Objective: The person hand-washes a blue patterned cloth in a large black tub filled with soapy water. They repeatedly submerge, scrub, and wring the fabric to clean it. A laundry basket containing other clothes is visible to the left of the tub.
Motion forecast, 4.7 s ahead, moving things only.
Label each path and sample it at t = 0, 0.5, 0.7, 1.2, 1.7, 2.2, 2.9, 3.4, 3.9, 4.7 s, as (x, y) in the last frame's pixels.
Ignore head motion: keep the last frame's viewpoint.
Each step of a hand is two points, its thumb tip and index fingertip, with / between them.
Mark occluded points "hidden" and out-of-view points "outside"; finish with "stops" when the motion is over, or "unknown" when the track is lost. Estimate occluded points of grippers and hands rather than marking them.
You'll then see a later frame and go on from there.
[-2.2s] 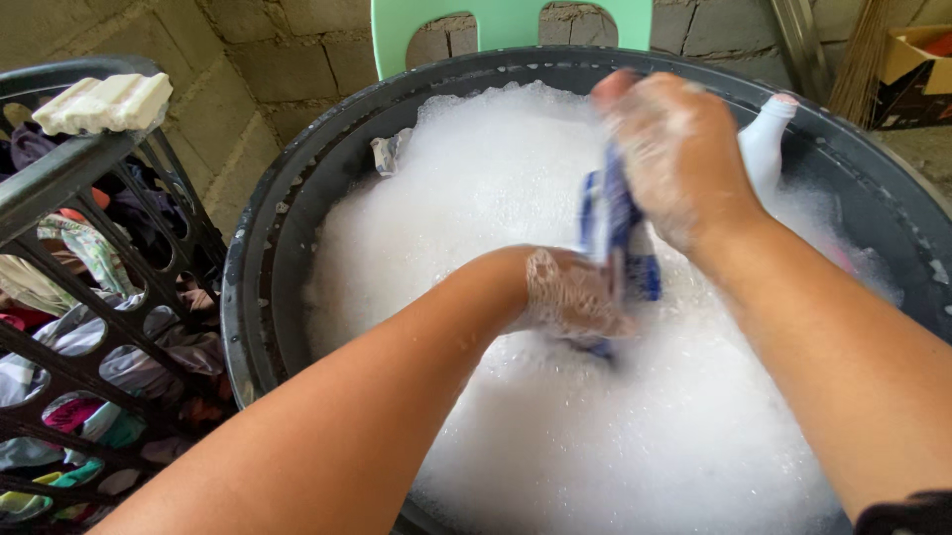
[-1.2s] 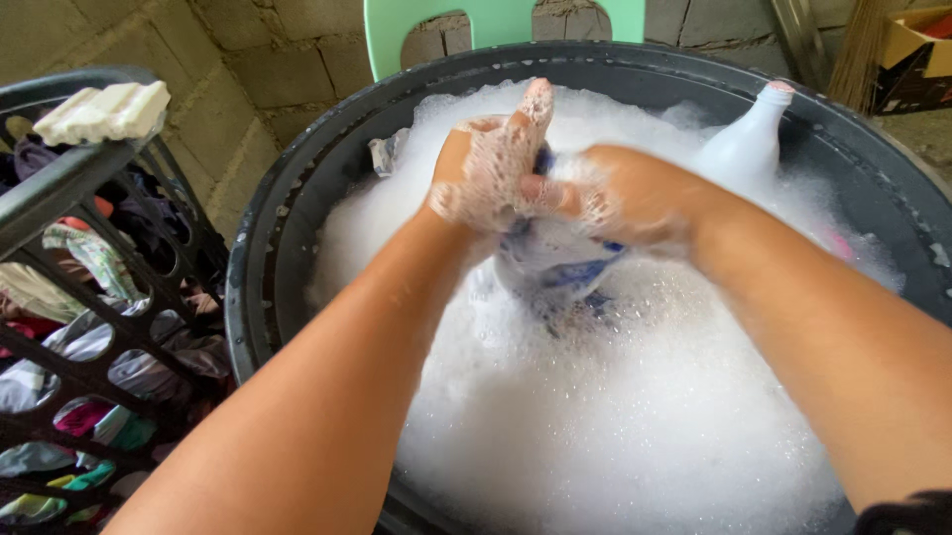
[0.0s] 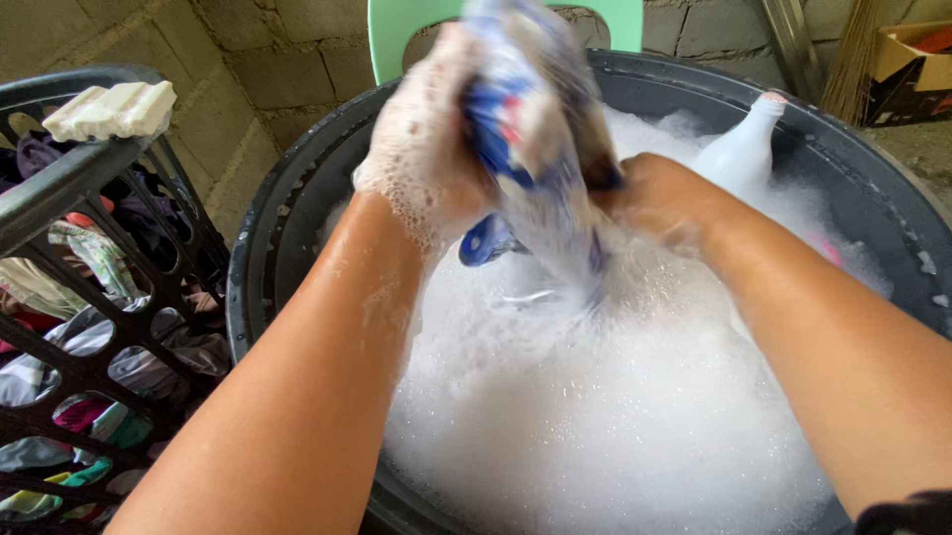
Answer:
blue patterned cloth: (538, 149) (589, 259) (584, 231) (546, 199) (577, 235) (547, 213) (574, 178) (574, 221) (573, 192) (576, 258)
left hand: (501, 56)/(530, 94) (603, 132)/(618, 167) (587, 125)/(596, 163) (529, 97)/(576, 151) (553, 111)/(588, 162) (582, 113)/(634, 156) (508, 41)/(598, 99) (611, 177)/(594, 159) (523, 133)/(541, 152) (559, 138)/(572, 178)
right hand: (585, 184)/(591, 210) (587, 133)/(584, 161) (614, 156)/(612, 167) (534, 134)/(535, 136) (574, 159)/(565, 179) (628, 71)/(588, 101) (628, 171)/(584, 170) (597, 172)/(595, 181) (602, 109)/(594, 140) (536, 193)/(555, 174)

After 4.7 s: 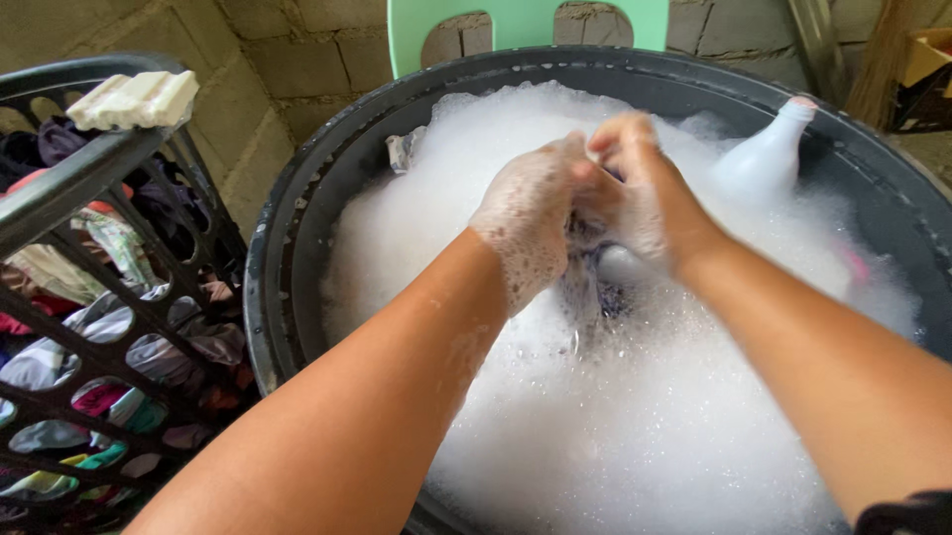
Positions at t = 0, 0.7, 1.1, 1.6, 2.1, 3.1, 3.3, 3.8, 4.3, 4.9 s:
blue patterned cloth: (591, 260) (560, 242) (609, 214) (595, 166) (582, 205) (574, 195) (577, 210) (623, 119) (530, 201) (635, 129)
left hand: (576, 137)/(587, 178) (545, 135)/(616, 162) (698, 253)/(669, 305) (538, 32)/(569, 35) (496, 69)/(560, 109) (584, 166)/(590, 161) (566, 153)/(569, 150) (622, 201)/(611, 200) (601, 142)/(625, 155) (557, 102)/(592, 100)
right hand: (551, 193)/(571, 173) (600, 124)/(599, 136) (574, 109)/(573, 129) (625, 41)/(586, 79) (622, 163)/(650, 181) (600, 151)/(592, 144) (574, 170)/(553, 178) (680, 19)/(666, 33) (563, 115)/(571, 95) outside/(709, 16)

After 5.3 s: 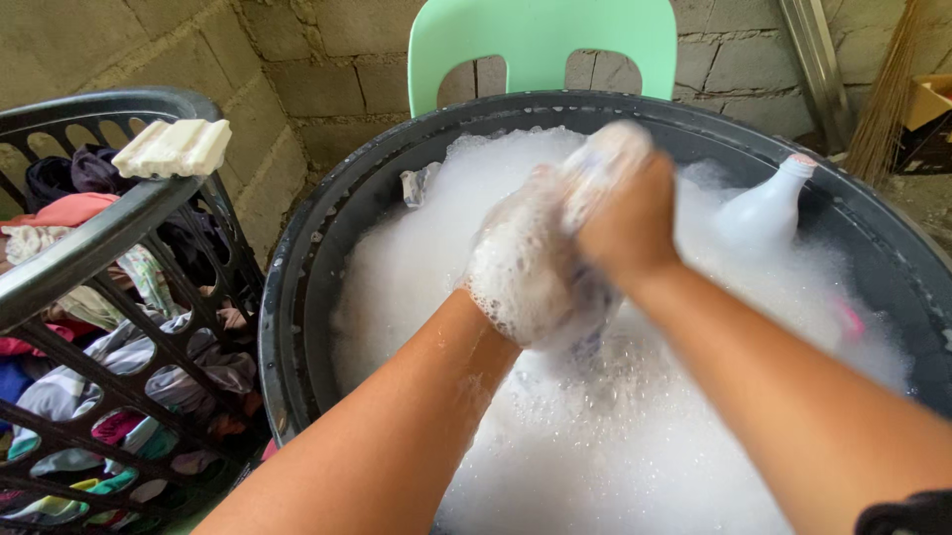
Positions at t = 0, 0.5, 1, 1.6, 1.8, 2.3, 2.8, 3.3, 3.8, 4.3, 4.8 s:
blue patterned cloth: (588, 245) (548, 202) (560, 280) (591, 248) (586, 225) (580, 246) (604, 250) (599, 236) (596, 313) (556, 242) (605, 304)
left hand: (567, 179)/(609, 169) (516, 126)/(535, 137) (530, 161)/(581, 173) (488, 128)/(567, 192) (405, 125)/(499, 188) (522, 194)/(578, 192) (555, 173)/(605, 192) (578, 181)/(610, 207) (602, 169)/(616, 227) (581, 186)/(625, 224) (625, 257)/(611, 279)
right hand: (562, 137)/(580, 141) (576, 240)/(582, 239) (562, 222)/(568, 226) (702, 202)/(720, 230) (749, 178)/(737, 196) (579, 218)/(571, 207) (636, 226)/(620, 207) (658, 142)/(631, 160) (647, 165)/(638, 170) (562, 213)/(553, 221) (631, 178)/(614, 176)

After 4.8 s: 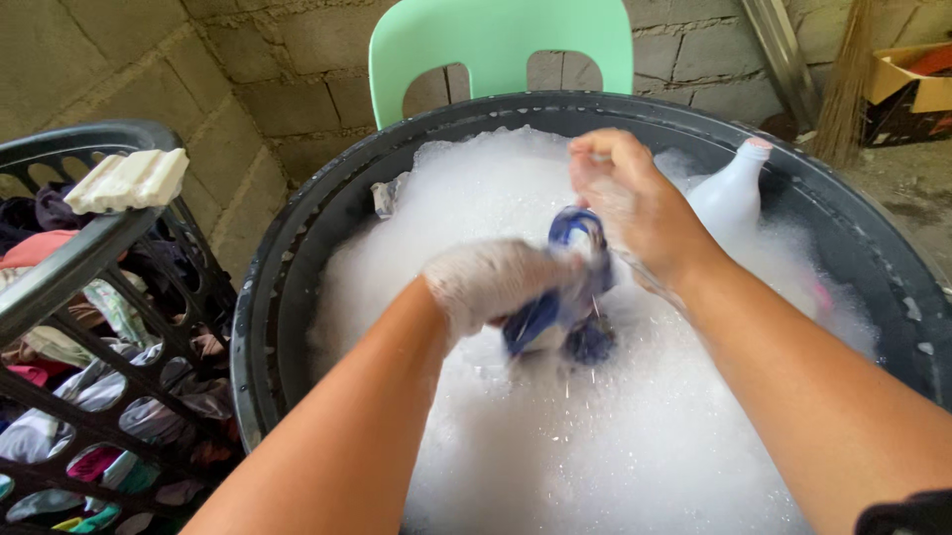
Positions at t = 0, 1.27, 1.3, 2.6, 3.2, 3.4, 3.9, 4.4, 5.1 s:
blue patterned cloth: (568, 297) (567, 208) (567, 214) (532, 236) (558, 213) (566, 226) (472, 272) (529, 238) (446, 303)
left hand: (581, 250)/(573, 272) (590, 251)/(566, 246) (581, 248)/(565, 246) (363, 209)/(376, 206) (419, 191)/(410, 196) (421, 207)/(414, 229) (439, 140)/(462, 145) (544, 205)/(562, 222) (536, 202)/(554, 229)
right hand: (580, 172)/(568, 171) (587, 190)/(567, 178) (587, 188)/(569, 175) (662, 214)/(680, 198) (746, 146)/(734, 138) (767, 154)/(753, 136) (486, 266)/(481, 275) (508, 224)/(517, 239) (471, 280)/(479, 262)

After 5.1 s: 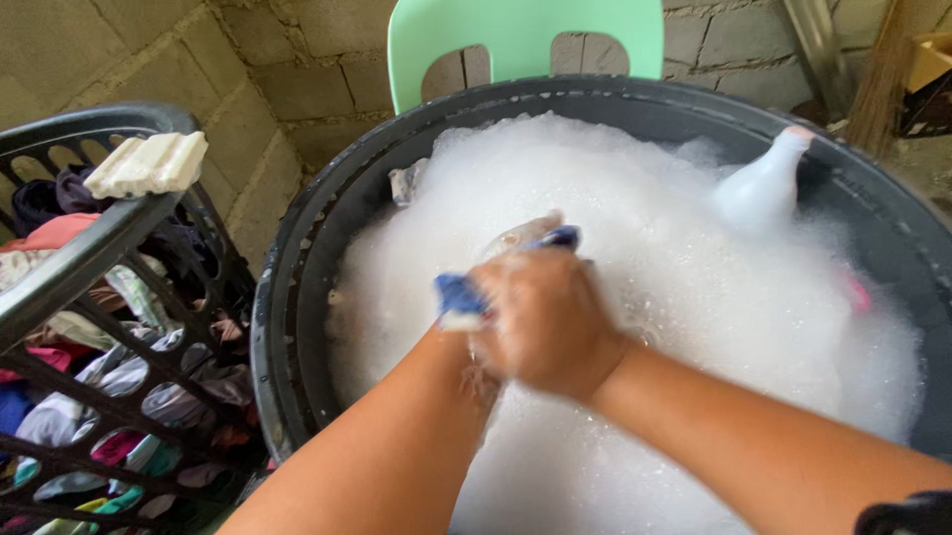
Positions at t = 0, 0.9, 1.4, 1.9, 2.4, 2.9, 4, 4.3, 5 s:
blue patterned cloth: (473, 294) (583, 217) (584, 213) (557, 242) (562, 237) (566, 239) (608, 209) (602, 244) (570, 252)
left hand: (569, 193)/(585, 220) (439, 197)/(436, 179) (432, 176)/(472, 161) (561, 198)/(589, 217) (546, 187)/(565, 208) (532, 162)/(549, 166) (503, 241)/(488, 205) (494, 183)/(521, 189) (563, 199)/(549, 189)
right hand: (500, 272)/(508, 253) (783, 126)/(745, 130) (779, 142)/(740, 133) (553, 181)/(547, 175) (574, 193)/(582, 220) (581, 220)/(580, 230) (741, 96)/(686, 112) (652, 190)/(665, 164) (597, 218)/(584, 212)

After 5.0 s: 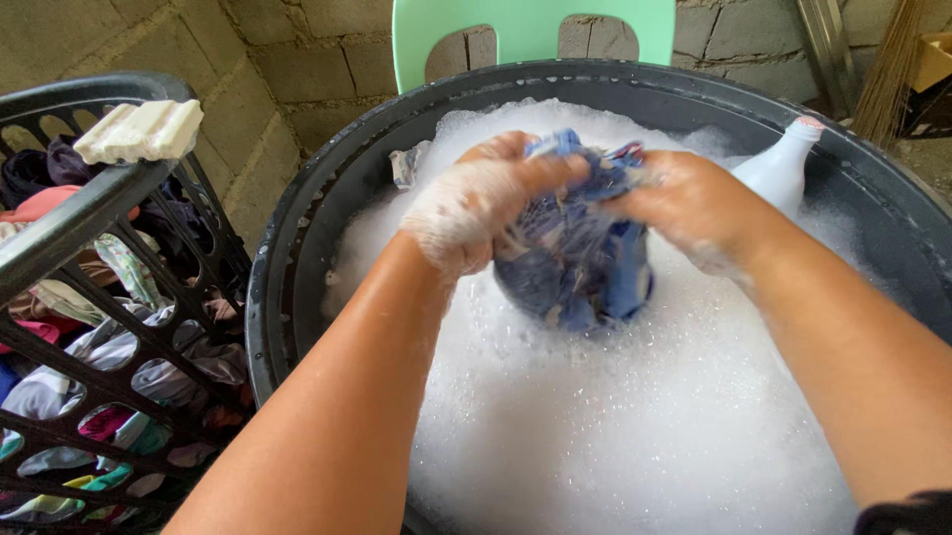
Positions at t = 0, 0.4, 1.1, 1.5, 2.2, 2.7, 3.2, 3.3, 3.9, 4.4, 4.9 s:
blue patterned cloth: (573, 238) (570, 260) (583, 232) (586, 220) (535, 285) (584, 270) (572, 258) (569, 268) (577, 244) (647, 195) (569, 216)
left hand: (567, 182)/(553, 172) (557, 177)/(565, 201) (560, 139)/(594, 184) (542, 157)/(591, 187) (554, 158)/(599, 191) (603, 184)/(595, 192) (604, 129)/(637, 170) (609, 135)/(640, 175) (556, 173)/(526, 179) (534, 216)/(532, 225) (550, 126)/(587, 159)
right hand: (601, 202)/(587, 197) (636, 194)/(642, 179) (608, 200)/(583, 211) (611, 156)/(603, 157) (524, 214)/(550, 236) (636, 150)/(622, 187) (611, 131)/(602, 167) (588, 141)/(599, 173) (590, 186)/(568, 195) (731, 102)/(687, 132) (647, 179)/(537, 204)

